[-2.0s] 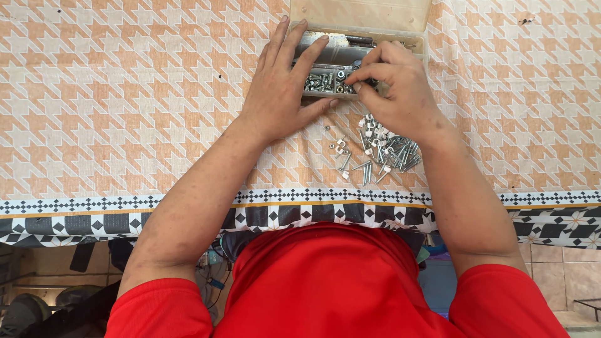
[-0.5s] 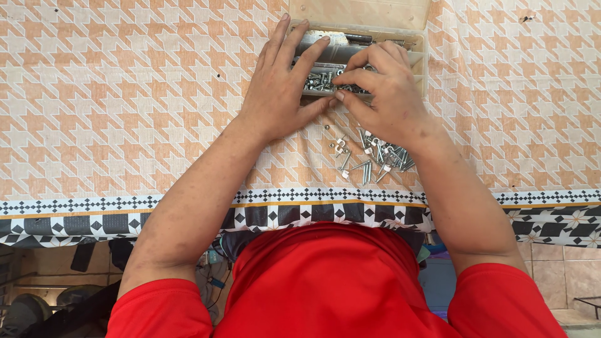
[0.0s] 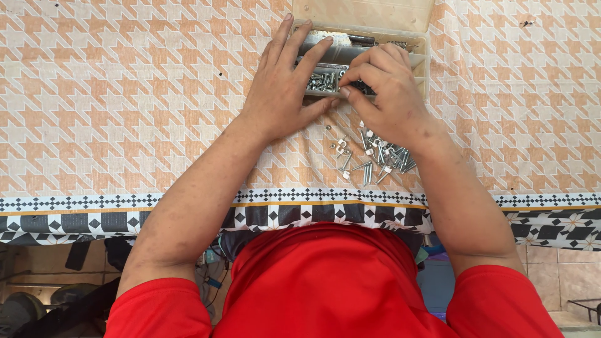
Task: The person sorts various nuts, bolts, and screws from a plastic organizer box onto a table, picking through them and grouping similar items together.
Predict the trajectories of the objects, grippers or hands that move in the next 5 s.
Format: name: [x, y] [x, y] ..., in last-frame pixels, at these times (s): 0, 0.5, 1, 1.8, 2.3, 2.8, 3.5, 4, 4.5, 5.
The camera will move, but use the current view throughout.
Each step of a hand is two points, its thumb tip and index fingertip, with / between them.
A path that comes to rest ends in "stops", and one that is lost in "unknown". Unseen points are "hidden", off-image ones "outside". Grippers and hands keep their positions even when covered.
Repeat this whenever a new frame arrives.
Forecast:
silver hex nut: [332, 145] [332, 145] [332, 145] [332, 145] [334, 142] [361, 91] [377, 68] [373, 77] stops
right hand: [347, 92]/[346, 85] [347, 97]/[346, 92] [366, 99]/[352, 87] [350, 139]/[348, 131] [335, 148]/[342, 139] [369, 88]/[367, 83] [382, 73]/[381, 60] [374, 85]/[378, 71] [381, 78]/[381, 70] [369, 90]/[366, 74]

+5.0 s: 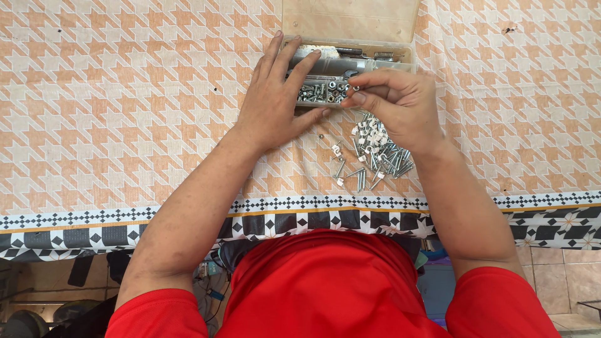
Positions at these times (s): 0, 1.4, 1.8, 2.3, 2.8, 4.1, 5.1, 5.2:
small dark hex nut: [320, 136] [320, 136] [320, 136] [320, 136] [320, 136] hidden [341, 86] [341, 86]
right hand: [355, 98]/[352, 83] [369, 95]/[363, 90] [361, 101]/[358, 96] [363, 103]/[357, 98] [366, 103]/[358, 98] [333, 119]/[338, 118] [353, 87]/[347, 88] [354, 86]/[347, 88]

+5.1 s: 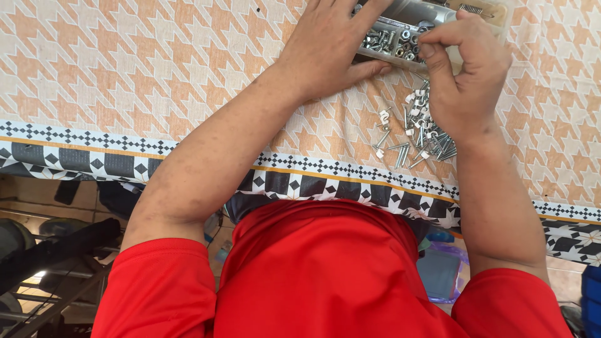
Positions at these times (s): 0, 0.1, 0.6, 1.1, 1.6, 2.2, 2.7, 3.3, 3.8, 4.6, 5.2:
small dark hex nut: [419, 41] [420, 40] [431, 33] [455, 25] [439, 46] hidden hidden hidden hidden hidden hidden
small silver hex nut: [386, 129] [386, 129] [386, 129] [386, 129] [386, 129] [386, 129] [386, 129] [386, 129] [390, 118] [435, 45] [445, 42]
right hand: [434, 45]/[427, 45] [436, 44]/[428, 44] [441, 39]/[441, 34] [466, 31]/[466, 26] [451, 49]/[450, 45] [428, 60]/[423, 50] [435, 62]/[426, 53] [396, 132]/[403, 125] [396, 118]/[400, 115] [448, 50]/[444, 36] [450, 47]/[455, 33]

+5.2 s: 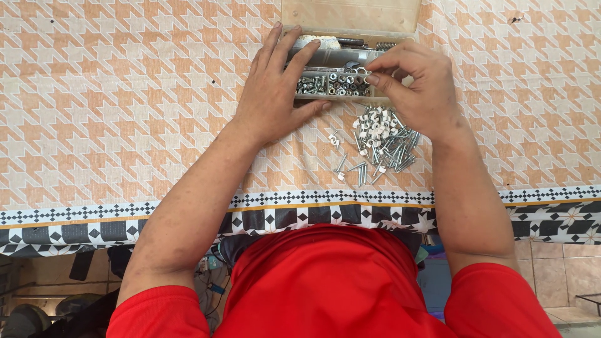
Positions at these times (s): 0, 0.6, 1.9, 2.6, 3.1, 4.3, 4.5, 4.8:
small silver hex nut: [368, 73] [363, 92] hidden hidden hidden hidden hidden hidden
small metal nut: hidden hidden hidden [363, 149] [373, 87] [361, 82] [362, 88] [362, 90]
right hand: [372, 77]/[371, 66] [368, 94]/[365, 88] [370, 148]/[366, 146] [369, 152]/[371, 148] [380, 89]/[374, 82] [372, 84]/[361, 80] [373, 90]/[362, 85] [374, 92]/[363, 85]

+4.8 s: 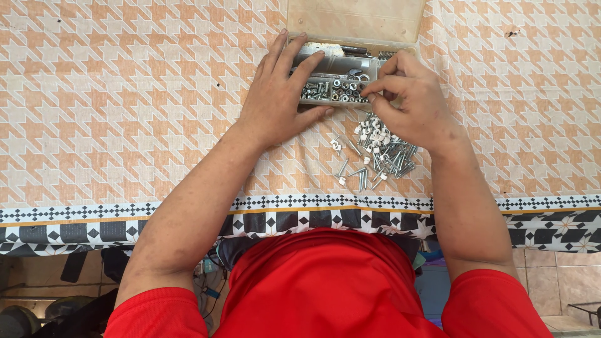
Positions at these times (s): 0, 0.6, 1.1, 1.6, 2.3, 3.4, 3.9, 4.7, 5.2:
short metal spring: hidden hidden hidden hidden [404, 153] [447, 98] [432, 40] [412, 58] [412, 58]
left hand: [330, 113]/[319, 52] [329, 112]/[319, 52] [331, 113]/[321, 46] [345, 121]/[339, 60] [357, 191]/[356, 145] [373, 149]/[380, 126] [372, 153]/[374, 139] [366, 151]/[370, 135] [367, 150]/[370, 132]
right hand: [376, 98]/[365, 91] [388, 82]/[378, 79] [394, 91]/[387, 70] [428, 131]/[423, 119] [405, 158]/[407, 151] [446, 103]/[441, 90] [435, 43]/[432, 34] [411, 113]/[405, 101] [399, 136]/[392, 127]

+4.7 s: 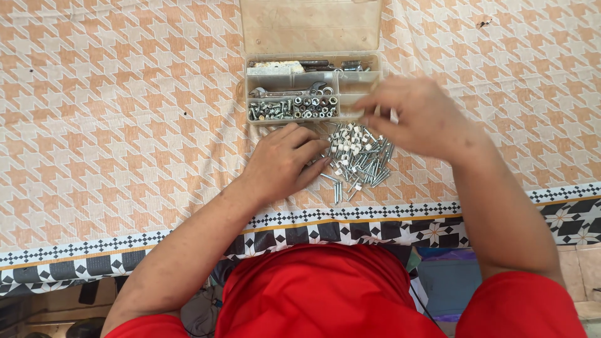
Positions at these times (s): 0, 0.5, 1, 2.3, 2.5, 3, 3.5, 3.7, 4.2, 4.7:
small dark metal piece: hidden hidden hidden [379, 134] [389, 102] [359, 58] hidden hidden hidden hidden
left hand: [324, 162]/[325, 146] [325, 161]/[325, 144] [326, 160]/[323, 146] [329, 199]/[325, 145] [338, 207]/[332, 161] [331, 198]/[329, 171] [243, 169]/[205, 130] [247, 180]/[202, 136] [269, 220]/[236, 154] [283, 230]/[290, 184]
right hand: [362, 120]/[355, 108] [356, 143]/[349, 135] [360, 149]/[360, 143] [382, 134]/[380, 125] [395, 99]/[393, 97] [366, 60]/[363, 55] [410, 148]/[432, 108] [429, 160]/[455, 118] [431, 190]/[459, 131] [408, 211]/[402, 168]

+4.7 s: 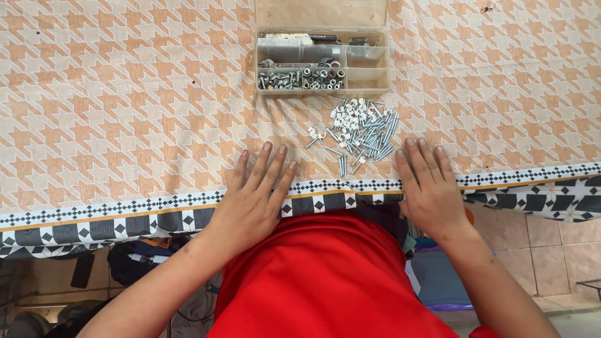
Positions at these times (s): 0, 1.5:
left hand: [280, 207]/[290, 161] [316, 184]/[313, 131]
right hand: [403, 195]/[400, 151] [403, 96]/[399, 86]

